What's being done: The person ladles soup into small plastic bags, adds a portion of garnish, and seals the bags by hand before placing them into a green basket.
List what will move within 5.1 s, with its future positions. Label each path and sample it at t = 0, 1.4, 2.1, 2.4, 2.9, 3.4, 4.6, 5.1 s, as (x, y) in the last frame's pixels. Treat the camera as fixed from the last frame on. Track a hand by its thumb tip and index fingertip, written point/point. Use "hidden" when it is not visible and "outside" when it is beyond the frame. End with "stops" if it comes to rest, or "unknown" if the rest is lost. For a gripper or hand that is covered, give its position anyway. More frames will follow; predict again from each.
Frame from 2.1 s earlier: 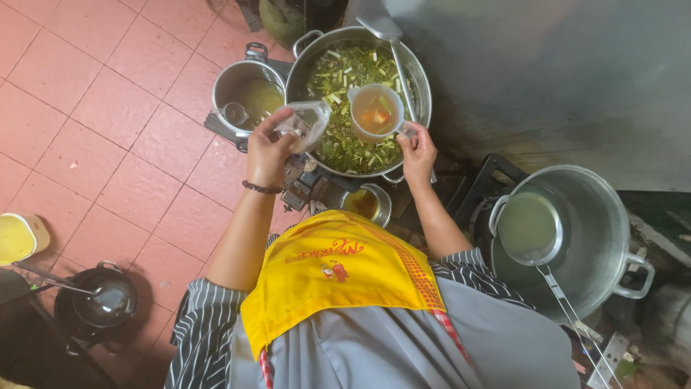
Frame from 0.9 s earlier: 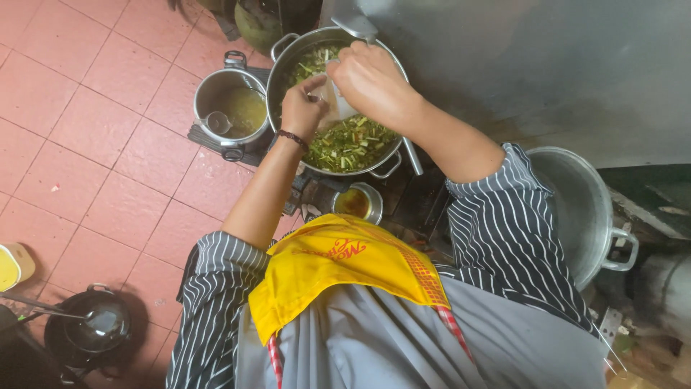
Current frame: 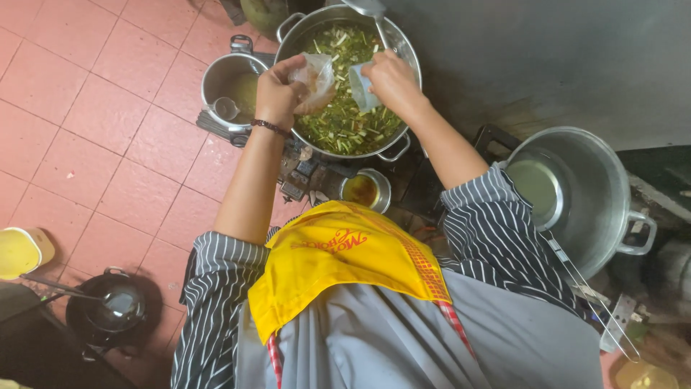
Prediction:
clear plastic measuring cup: (364, 86) (350, 120) (341, 133) (338, 130) (341, 117) (301, 103) (357, 135) (357, 135)
small clear plastic food bag: (313, 83) (296, 117) (296, 119) (295, 118) (292, 123) (292, 126) (308, 125) (301, 126)
left hand: (300, 90)/(302, 61) (287, 129)/(285, 100) (287, 131)/(285, 102) (286, 130)/(283, 103) (283, 134)/(280, 105) (288, 137)/(285, 108) (299, 137)/(302, 111) (276, 118)/(285, 116)
right hand: (372, 88)/(367, 73) (371, 126)/(356, 124) (361, 148)/(350, 146) (362, 138)/(348, 132) (368, 119)/(358, 104) (321, 109)/(307, 90) (333, 120)/(327, 118) (316, 107)/(320, 98)

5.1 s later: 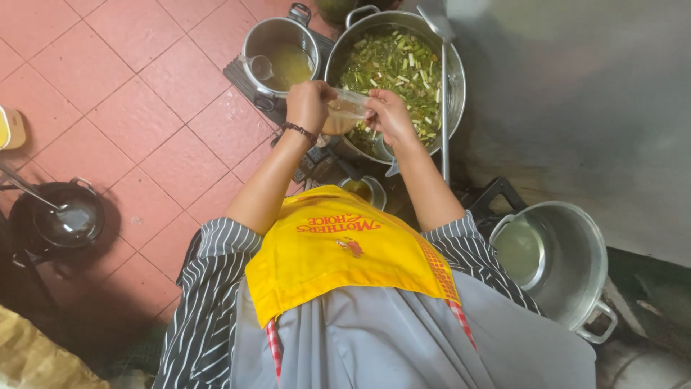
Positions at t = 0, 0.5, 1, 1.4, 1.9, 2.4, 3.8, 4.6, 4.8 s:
small clear plastic food bag: (344, 112) (352, 108) (352, 110) (298, 137) (67, 318) outside outside outside outside
left hand: (325, 95)/(334, 97) (323, 87)/(328, 89) (329, 91)/(331, 97) (296, 106)/(295, 101) (37, 261)/(67, 250) outside outside outside outside
right hand: (365, 100)/(370, 94) (382, 91)/(382, 90) (388, 92)/(392, 92) (292, 142)/(310, 89) outside outside outside outside outside

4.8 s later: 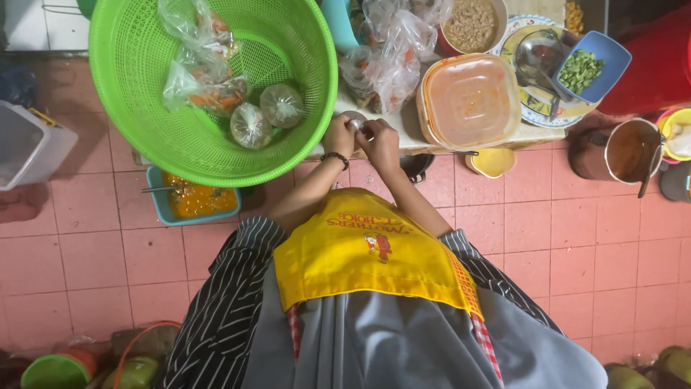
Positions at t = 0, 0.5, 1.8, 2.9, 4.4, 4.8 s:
small clear plastic food bag: (353, 124) (354, 127) (376, 141) (243, 47) hidden hidden
small clear plastic food bag: (204, 86) (204, 86) (204, 86) (203, 81) outside outside
left hand: (354, 123)/(352, 125) (356, 127)/(354, 127) (266, 87)/(265, 70) (178, 78)/(184, 71) outside outside
right hand: (356, 133)/(363, 129) (362, 133)/(361, 130) (374, 83)/(383, 84) (289, 55)/(295, 39) outside outside

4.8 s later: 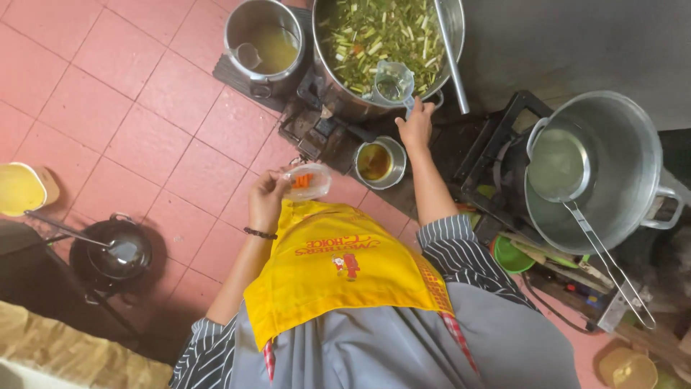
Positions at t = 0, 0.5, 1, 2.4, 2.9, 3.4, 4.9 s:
clear plastic measuring cup: (393, 84) (386, 53) (372, 36) (381, 83) (367, 76) (370, 62) (395, 14)
small clear plastic food bag: (306, 182) (272, 127) (269, 114) (292, 103) (292, 102) (297, 82) (355, 7)
left hand: (286, 178)/(287, 179) (252, 129)/(253, 132) (246, 121)/(247, 122) (267, 112)/(268, 114) (269, 109)/(272, 111) (271, 87)/(263, 82) (347, 27)/outside
right hand: (395, 119)/(414, 97) (398, 66)/(406, 55) (388, 43)/(384, 28) (398, 86)/(396, 78) (379, 85)/(380, 79) (390, 87)/(394, 78) (420, 50)/(426, 34)

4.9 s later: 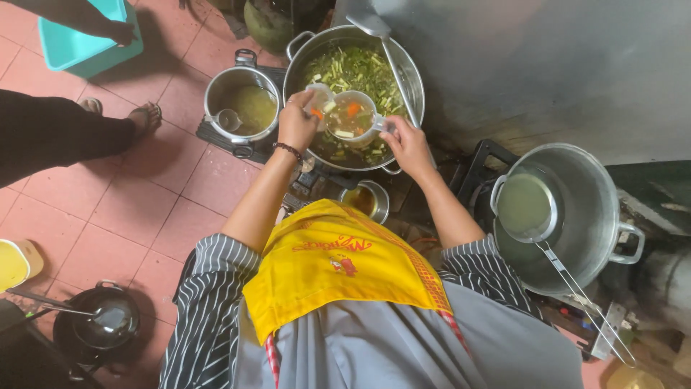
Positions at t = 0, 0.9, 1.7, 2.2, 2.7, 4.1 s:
clear plastic measuring cup: (352, 116) (355, 108) (372, 140) (347, 173) hidden hidden
small clear plastic food bag: (318, 104) (336, 113) (309, 135) (229, 257) outside outside
left hand: (313, 119)/(313, 94) (332, 126)/(336, 96) (305, 153)/(295, 121) (228, 278)/(207, 254) outside outside
right hand: (380, 136)/(383, 123) (365, 113)/(366, 98) (373, 174)/(386, 166) (236, 235)/(228, 230) outside outside

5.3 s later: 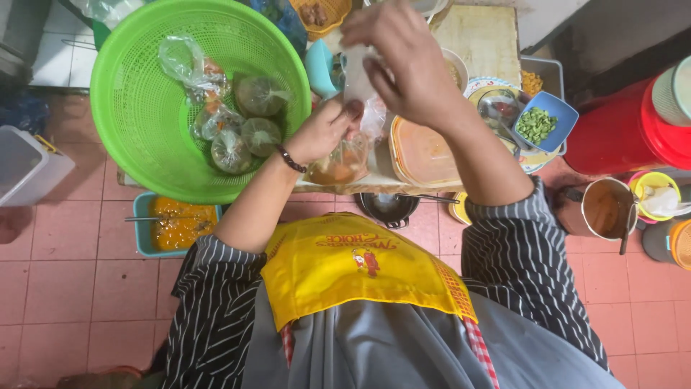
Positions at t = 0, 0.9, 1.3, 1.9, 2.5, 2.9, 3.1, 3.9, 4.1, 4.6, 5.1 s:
small clear plastic food bag: (341, 158) (401, 122) (420, 198) (334, 154) (329, 152) (332, 160) (333, 157) (334, 150) (327, 158) (316, 152) (156, 85)
clear plastic bag with carrot pieces: (193, 67) (193, 67) (193, 67) (193, 67) (193, 67) (193, 67) (193, 67) (193, 67) (193, 67) (193, 67) (112, 53)
left hand: (358, 104)/(359, 116) (404, 98)/(409, 93) (413, 150)/(413, 147) (330, 150)/(332, 147) (333, 157)/(332, 157) (335, 157)/(333, 156) (336, 156)/(335, 156) (345, 165)/(340, 149) (297, 118)/(300, 107) (201, 103)/(208, 110) (57, 27)/(65, 32)
right hand: (367, 68)/(347, 58) (410, 150)/(414, 161) (404, 144)/(406, 146) (335, 145)/(339, 147) (335, 161)/(338, 157) (343, 161)/(340, 155) (337, 165)/(343, 157) (346, 150)/(343, 148) (346, 155)/(340, 165) (347, 128)/(332, 138) (183, 58)/(172, 71)

